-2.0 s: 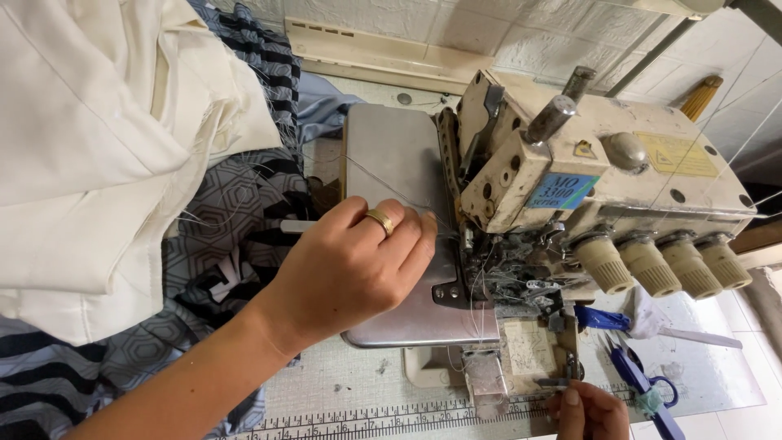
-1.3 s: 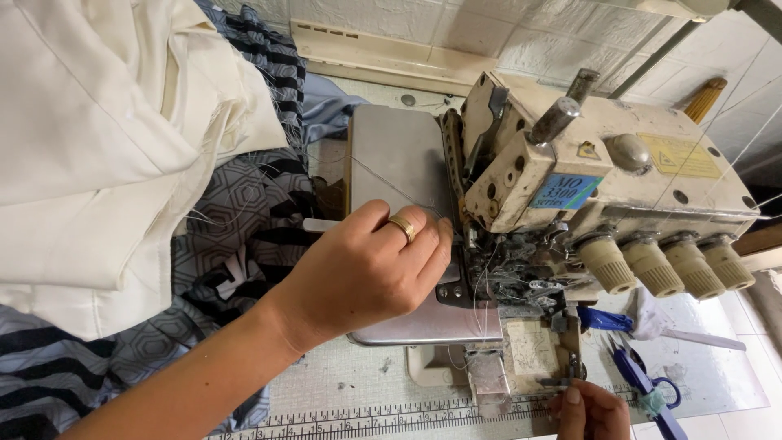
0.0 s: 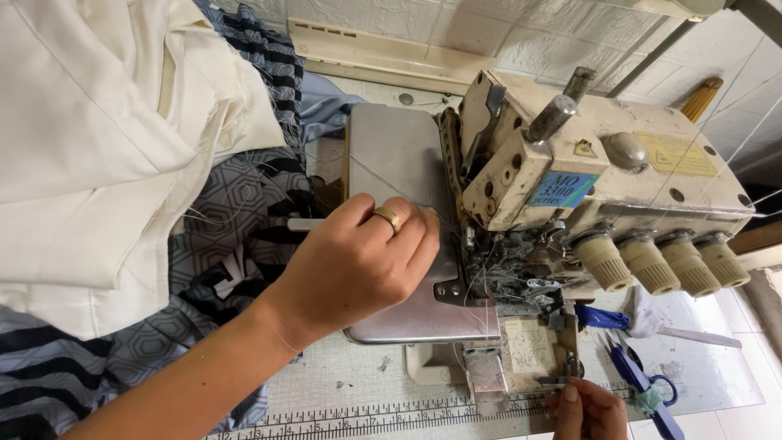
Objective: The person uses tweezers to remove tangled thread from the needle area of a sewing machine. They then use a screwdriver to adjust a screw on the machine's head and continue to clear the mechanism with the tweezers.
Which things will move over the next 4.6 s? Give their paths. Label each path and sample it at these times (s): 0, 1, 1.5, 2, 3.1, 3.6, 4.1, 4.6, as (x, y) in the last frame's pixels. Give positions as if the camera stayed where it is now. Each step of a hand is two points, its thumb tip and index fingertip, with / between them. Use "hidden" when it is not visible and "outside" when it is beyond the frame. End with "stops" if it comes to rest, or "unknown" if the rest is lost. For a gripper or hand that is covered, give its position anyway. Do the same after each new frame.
metal tweezers: (555, 381) hidden hidden outside (557, 377) (542, 350) (565, 377) (605, 384)
thin thread strands: (385, 181) (431, 248) (436, 241) (439, 237) hidden (409, 211) (440, 229) (452, 239)
left hand: (411, 212)/(419, 219) outside (450, 270)/(428, 246) (415, 225)/(426, 193) (448, 253)/(442, 231) (321, 154)/(348, 143) (421, 207)/(413, 189) (442, 237)/(428, 209)
right hand: (571, 386)/(575, 383) outside unknown

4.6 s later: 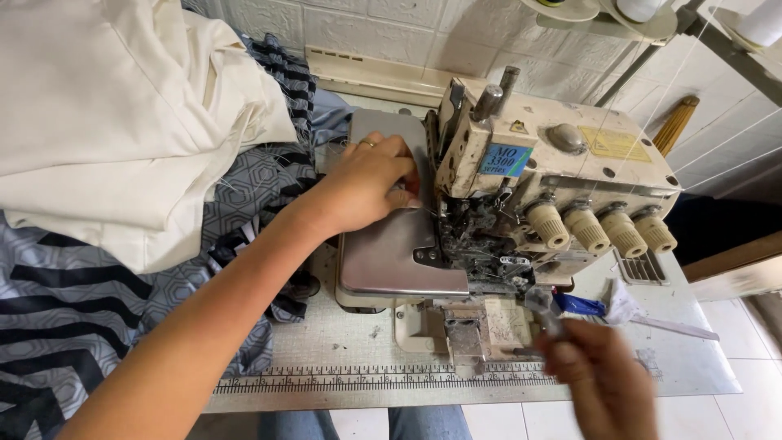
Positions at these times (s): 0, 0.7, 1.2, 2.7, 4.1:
metal tweezers: (546, 318) (444, 58) (444, 69) (448, 50) (447, 68)
presser foot arm: (434, 174) (434, 174) (436, 184) (391, 181) (424, 192)
thin thread strands: (426, 208) (370, 160) stops
left hand: (418, 206)/(409, 186) (422, 203)/(425, 205) (453, 211)/(428, 189) (394, 155)/(401, 158) (429, 200)/(424, 170)
right hand: (564, 347)/(557, 333) (446, 98)/(475, 87) (440, 104)/(481, 88) (436, 103)/(479, 92) (444, 116)/(492, 77)

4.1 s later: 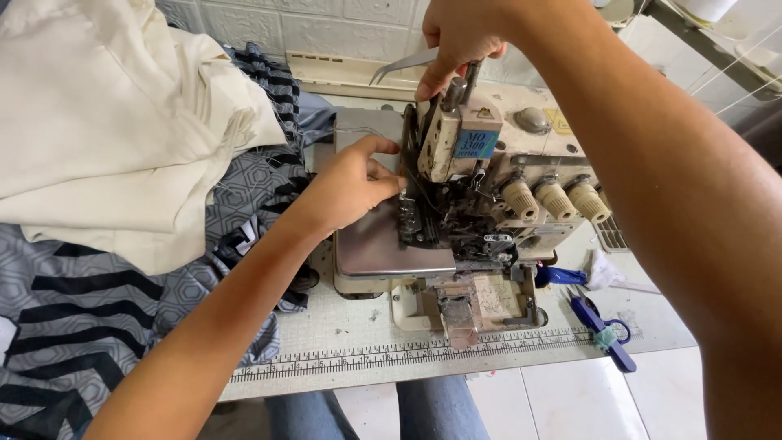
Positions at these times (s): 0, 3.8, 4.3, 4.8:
thin thread strands: (360, 131) (382, 147) (366, 142) (360, 150)
left hand: (407, 181)/(401, 156) (362, 114)/(349, 118) (326, 98)/(324, 102) (314, 94)/(323, 78)

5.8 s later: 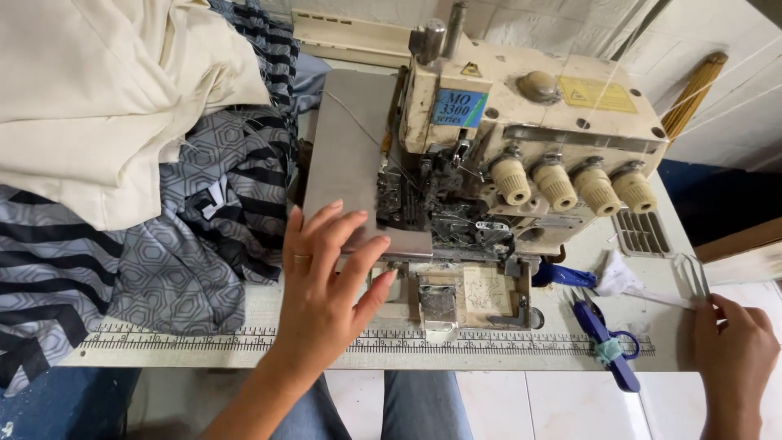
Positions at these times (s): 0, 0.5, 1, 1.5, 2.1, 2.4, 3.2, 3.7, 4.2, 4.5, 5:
metal tweezers: (698, 287) (687, 282) (690, 289) (710, 313) stops
silver cloth plate: (345, 165) (345, 165) (345, 165) (345, 165) (345, 165) (345, 165) (350, 176) (316, 167) (321, 170) (308, 232) (308, 232)
presser foot arm: (387, 144) (387, 144) (387, 144) (387, 144) (387, 144) (387, 144) (387, 144) (387, 144) (387, 144) (387, 144) (343, 112)
left hand: (394, 269)/(382, 240) (436, 252)/(411, 234) (433, 248)/(417, 245) (417, 267)/(377, 227) (417, 272)/(388, 230) (419, 278)/(387, 237) (379, 281)/(319, 225) (313, 261)/(262, 220) (317, 271)/(270, 232) (328, 224)/(327, 201) (327, 136)/(323, 152)
right hand: (709, 304)/(714, 297) (703, 295)/(703, 296) (709, 306)/(711, 304) (749, 334)/(744, 322) (673, 356)/(664, 347) (514, 354)/(505, 321) (403, 309)/(387, 281) (416, 339)/(406, 298) (655, 409)/(639, 421) (612, 401)/(603, 410) (620, 397)/(611, 414)

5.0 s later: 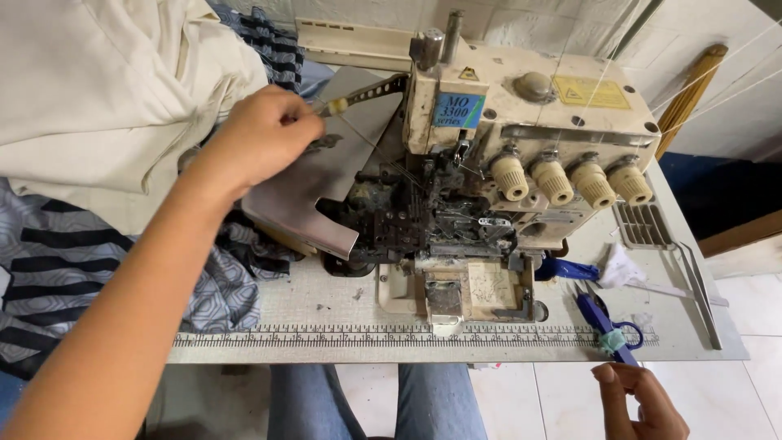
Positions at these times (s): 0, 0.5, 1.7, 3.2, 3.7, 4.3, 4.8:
metal tweezers: (699, 293) (699, 293) (592, 309) (496, 285) (693, 216) hidden hidden
presser foot arm: (338, 105) (392, 86) hidden hidden hidden hidden hidden
thin thread strands: (364, 138) (410, 181) hidden (407, 175) (386, 161) (350, 138) (347, 141)
left hand: (323, 126)/(320, 142) (384, 171)/(390, 152) (390, 194)/(394, 170) (389, 157)/(384, 150) (362, 130)/(368, 126) (343, 98)/(347, 102) (346, 97)/(351, 98)
right hand: (605, 366)/(598, 382) (603, 370)/(597, 386) (600, 329)/(605, 313) (496, 301)/(497, 282) (666, 220)/(655, 222) (612, 171)/(603, 200) (620, 155)/(598, 193)

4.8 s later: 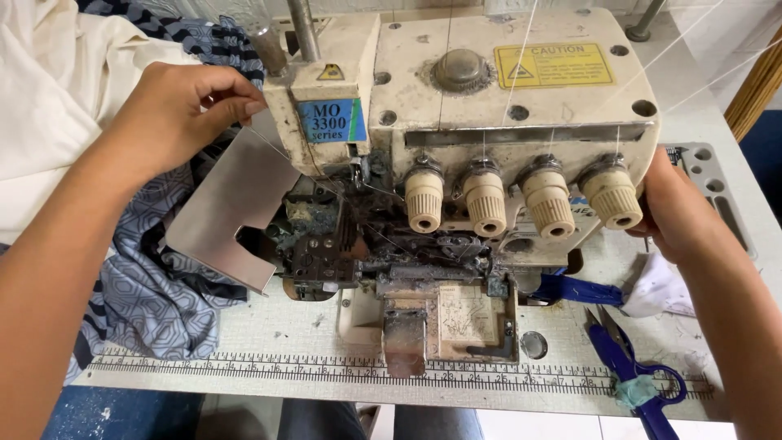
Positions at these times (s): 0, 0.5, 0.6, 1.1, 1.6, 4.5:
thin thread strands: (276, 150) (278, 151) (277, 152) (270, 145) hidden (190, 138)
left hand: (250, 104)/(263, 104) (253, 112)/(262, 110) (253, 114)/(264, 111) (254, 111)/(261, 116) (183, 160)/(211, 110) (96, 281)/(124, 263)
right hand: (626, 135)/(600, 189) (637, 162)/(607, 157) (640, 150)/(626, 178) (633, 157)/(600, 149) (672, 309)/(646, 284) (763, 316)/(738, 337)

